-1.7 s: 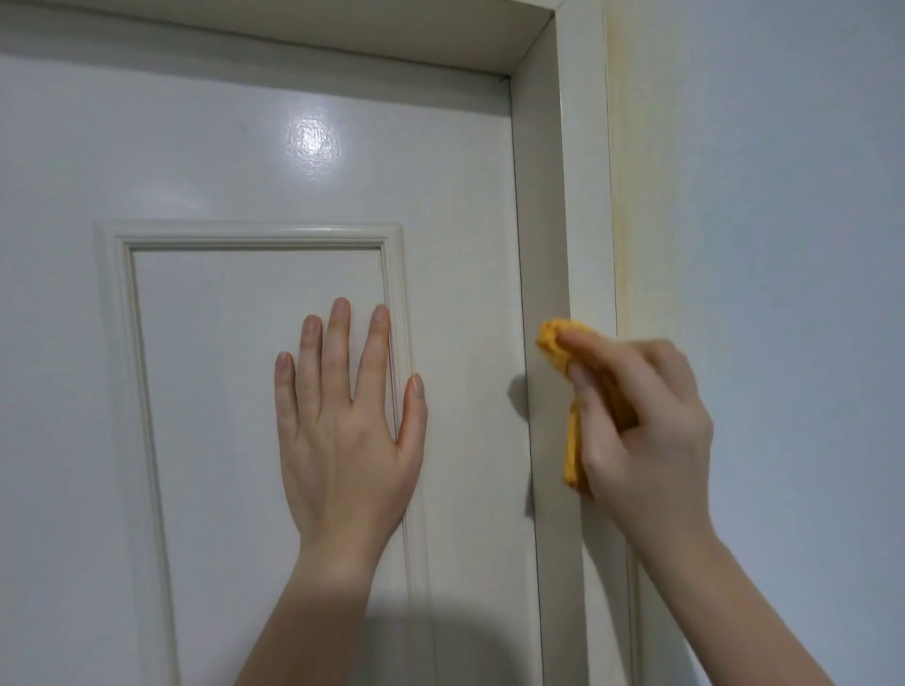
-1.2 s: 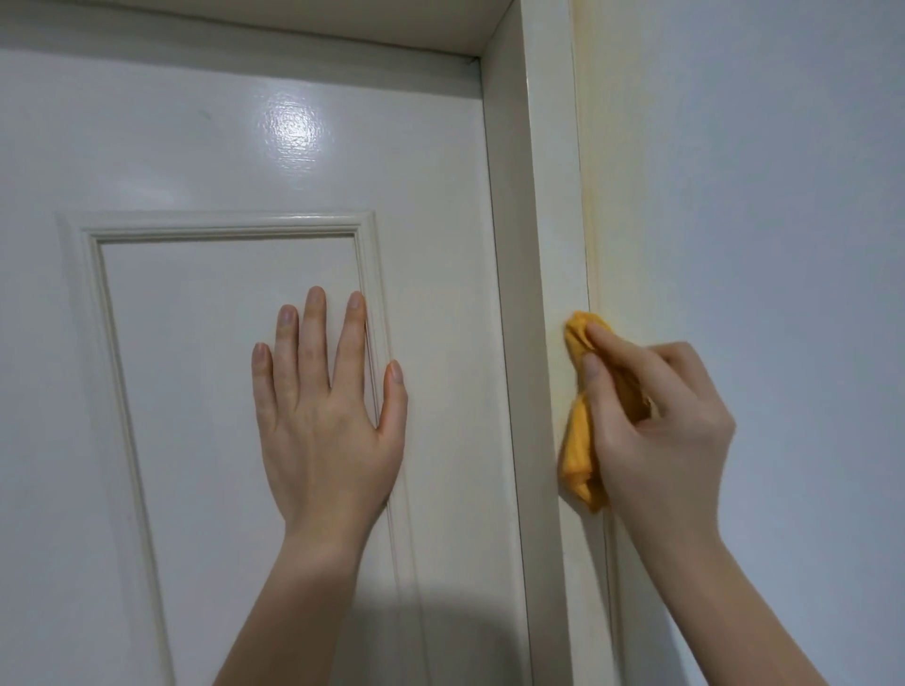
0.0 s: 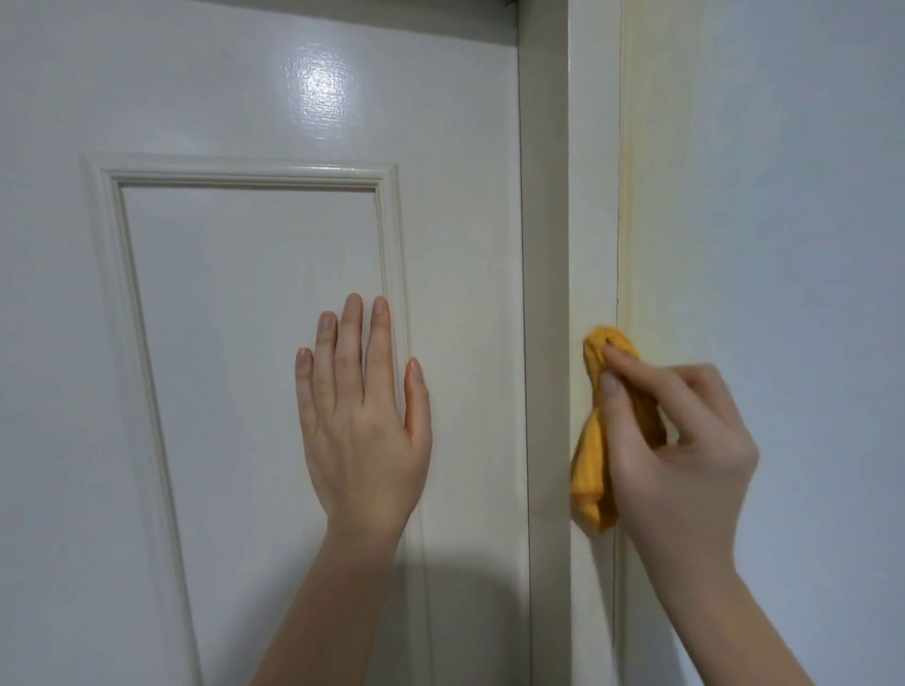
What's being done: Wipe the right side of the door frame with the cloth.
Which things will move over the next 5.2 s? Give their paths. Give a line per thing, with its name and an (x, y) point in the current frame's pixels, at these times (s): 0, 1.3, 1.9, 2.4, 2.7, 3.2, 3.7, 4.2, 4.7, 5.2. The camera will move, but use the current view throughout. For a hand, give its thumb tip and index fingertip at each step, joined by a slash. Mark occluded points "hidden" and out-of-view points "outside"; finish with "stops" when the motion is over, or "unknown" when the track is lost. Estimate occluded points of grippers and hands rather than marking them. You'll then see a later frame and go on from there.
yellow cloth: (605, 424) (571, 529) (580, 504) (612, 542) (573, 553) (583, 598) (599, 663) outside outside outside
left hand: (397, 360)/(357, 301) (399, 427)/(379, 372) (401, 445)/(382, 391) (401, 456)/(383, 405) (402, 474)/(385, 423) (405, 487)/(391, 439) (407, 500)/(389, 451) (408, 509)/(389, 459) stops
right hand: (613, 385)/(612, 355) (581, 492)/(574, 458) (600, 467)/(592, 433) (624, 508)/(623, 474) (582, 519)/(573, 488) (599, 560)/(598, 530) (614, 641)/(617, 603) outside/(613, 651) outside/(602, 670) outside

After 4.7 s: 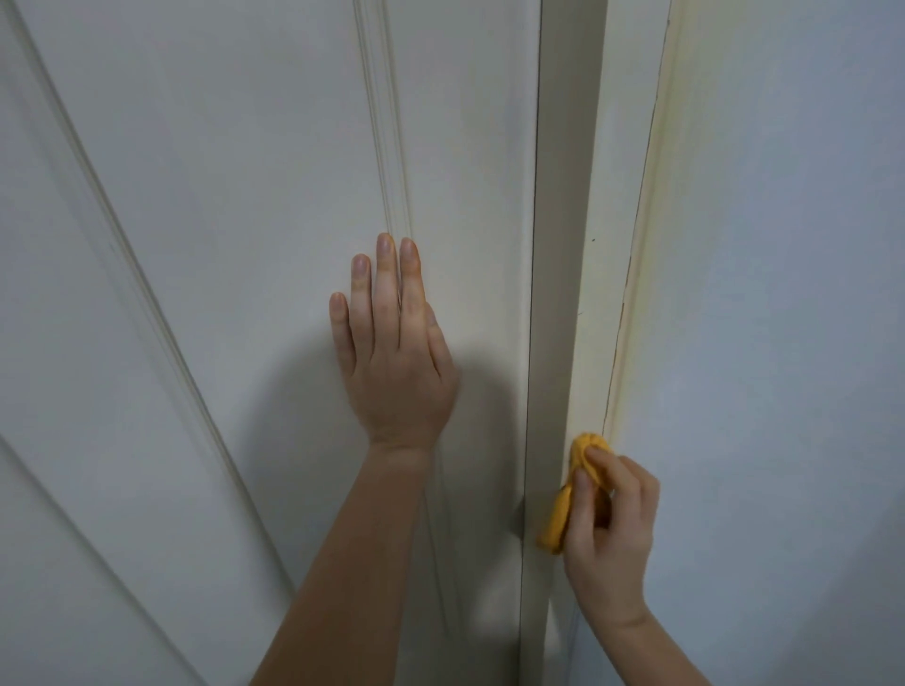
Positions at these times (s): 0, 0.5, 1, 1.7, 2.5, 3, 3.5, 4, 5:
yellow cloth: (574, 488) (565, 502) (554, 482) (578, 470) (590, 258) (587, 327) (569, 467) (570, 453) (594, 208)
left hand: (411, 311)/(391, 255) (410, 314)/(392, 258) (407, 317)/(393, 259) (406, 317)/(395, 259) (396, 177)/(362, 64) (391, 150)/(372, 27) (385, 146)/(375, 27) (391, 145)/(378, 26) (376, 70)/outside
right hand: (583, 474)/(593, 442) (568, 483)/(582, 459) (560, 463)/(571, 440) (553, 485)/(603, 431) (579, 277)/(646, 227) (566, 318)/(625, 290) (556, 474)/(607, 443) (553, 452)/(605, 429) (575, 220)/(639, 170)

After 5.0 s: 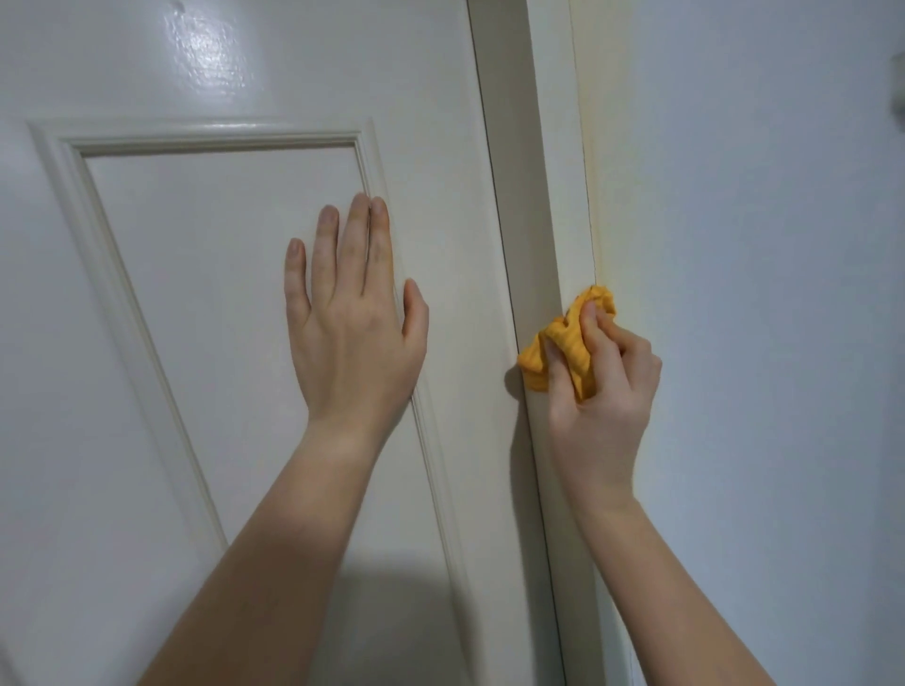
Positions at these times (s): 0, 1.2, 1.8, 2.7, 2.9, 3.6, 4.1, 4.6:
yellow cloth: (568, 344) (546, 200) outside outside outside outside outside outside
left hand: (396, 275)/(357, 198) (351, 206)/(307, 116) (237, 136)/(163, 47) (69, 115)/outside (43, 132)/outside outside outside outside
right hand: (556, 354)/(595, 315) (539, 211)/(568, 160) outside outside outside outside outside outside

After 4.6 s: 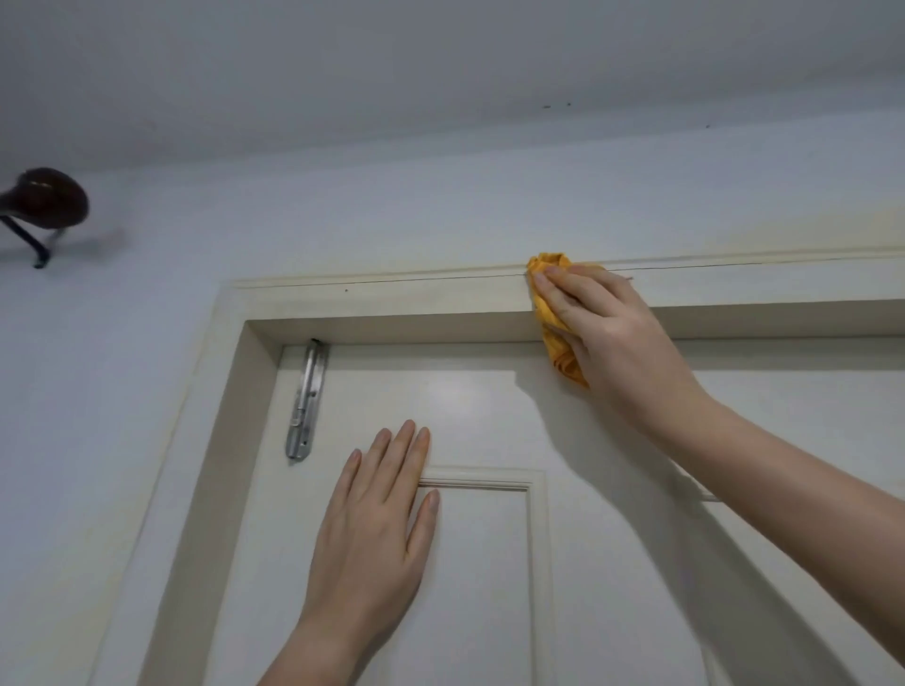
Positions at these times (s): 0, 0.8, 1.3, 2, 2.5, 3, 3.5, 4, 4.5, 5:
yellow cloth: (554, 317) (298, 318) (221, 326) (143, 533) (84, 649) (87, 506) (128, 480) (87, 580) outside (102, 556)
left hand: (428, 491)/(421, 430) (151, 430)/(149, 367) (116, 452)/(112, 389) (60, 520)/(69, 453) outside/(23, 478) outside/(14, 481) outside/(13, 484) outside/(4, 486) outside outside
right hand: (568, 312)/(550, 270) (318, 334)/(288, 284) (210, 331)/(208, 296) (141, 564)/(135, 518) (101, 683)/(78, 625) (72, 473)/(80, 456) (127, 477)/(135, 450) (95, 582)/(84, 563) outside (103, 552)/(100, 537)

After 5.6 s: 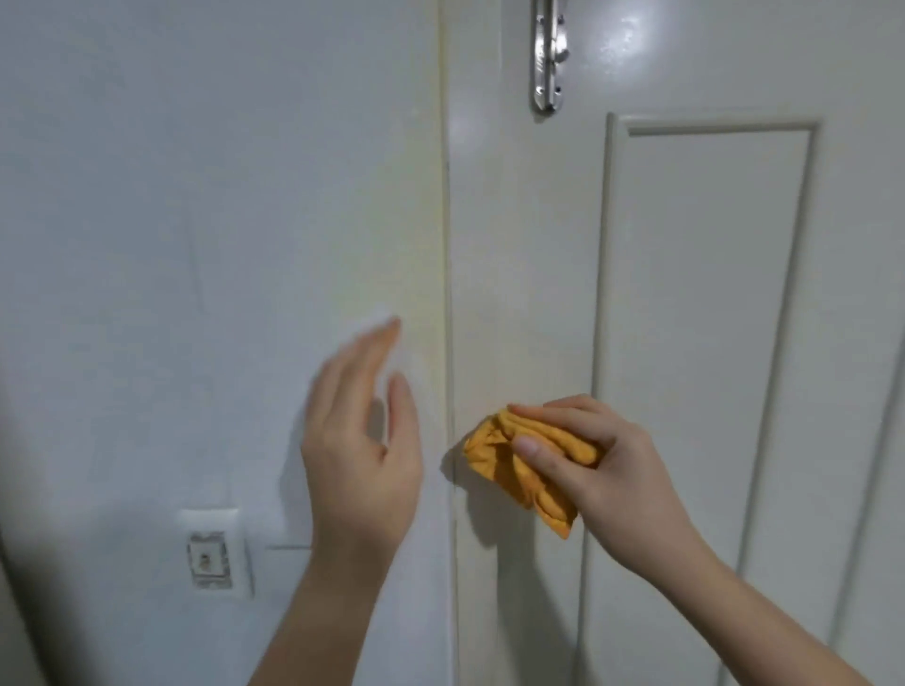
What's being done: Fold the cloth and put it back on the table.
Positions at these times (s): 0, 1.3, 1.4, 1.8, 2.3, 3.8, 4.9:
yellow cloth: (526, 464) outside outside outside outside hidden hidden
left hand: (397, 376)/(391, 322) outside outside outside outside unknown
right hand: (518, 441)/(510, 413) outside outside outside unknown

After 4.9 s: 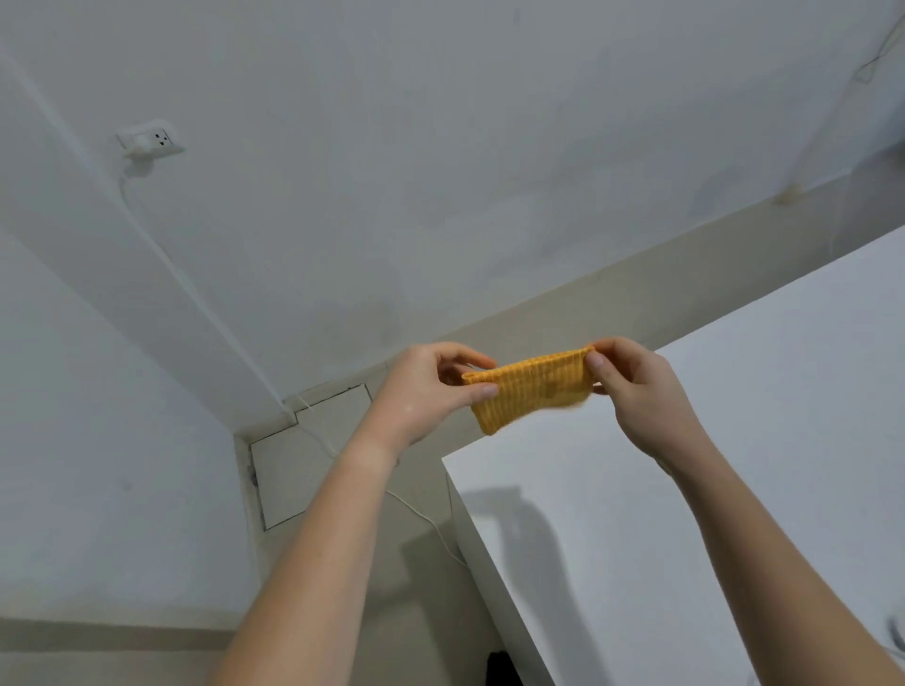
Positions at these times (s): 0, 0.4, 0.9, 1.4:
yellow cloth: (530, 388) (567, 467) (541, 488) (541, 488)
left hand: (498, 391)/(490, 370) (524, 449)/(511, 446) (493, 481)/(492, 462) (511, 528)/(508, 490)
right hand: (593, 355)/(578, 363) (617, 424)/(602, 428) (583, 459)/(578, 442) (550, 515)/(546, 485)

